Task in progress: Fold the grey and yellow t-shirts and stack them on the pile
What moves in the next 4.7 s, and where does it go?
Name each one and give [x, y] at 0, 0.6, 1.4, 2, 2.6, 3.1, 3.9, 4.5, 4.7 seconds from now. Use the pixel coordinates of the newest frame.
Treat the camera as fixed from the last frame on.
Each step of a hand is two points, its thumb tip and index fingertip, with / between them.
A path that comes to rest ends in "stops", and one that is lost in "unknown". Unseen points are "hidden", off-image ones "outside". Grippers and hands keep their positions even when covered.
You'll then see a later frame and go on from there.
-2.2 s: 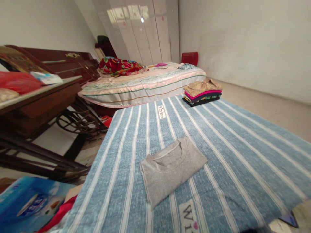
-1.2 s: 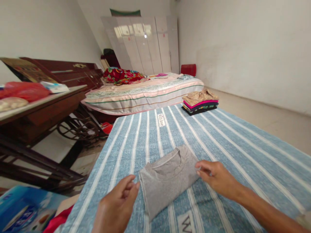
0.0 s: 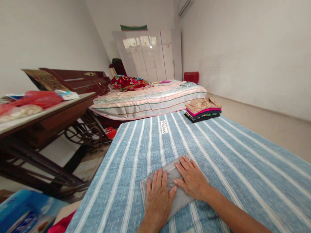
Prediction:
left hand: [172, 187]/[165, 173] [171, 188]/[165, 173] [171, 187]/[166, 173] [202, 198]/[205, 193] [199, 192]/[199, 185] [193, 184]/[195, 183] [188, 180]/[192, 178] [192, 180]/[194, 177] [198, 185]/[194, 177]

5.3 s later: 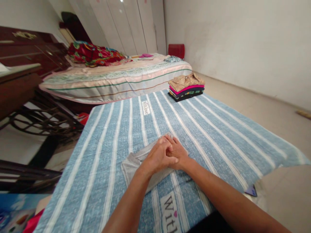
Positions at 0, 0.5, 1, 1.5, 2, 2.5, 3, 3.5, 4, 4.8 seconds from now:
left hand: [175, 161]/[172, 155] [175, 164]/[172, 155] [175, 164]/[171, 155] [173, 163]/[171, 156] [170, 162]/[170, 157] [169, 161]/[170, 157] [168, 161]/[170, 157] [171, 163]/[170, 158] [176, 165]/[171, 158] [170, 160]/[171, 159]

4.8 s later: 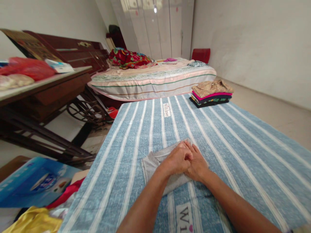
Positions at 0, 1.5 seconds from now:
left hand: [190, 166]/[191, 165] [195, 174]/[195, 169]
right hand: [179, 163]/[178, 147] [186, 165]/[181, 152]

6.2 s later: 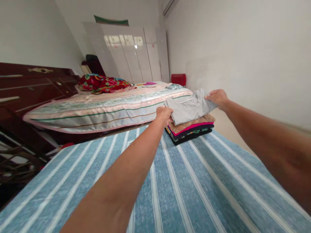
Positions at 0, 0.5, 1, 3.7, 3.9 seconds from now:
grey t-shirt: [190, 108] [190, 113] [193, 121] stops
left hand: [176, 112]/[173, 108] [172, 125]/[168, 123] [100, 224]/[105, 211] unknown

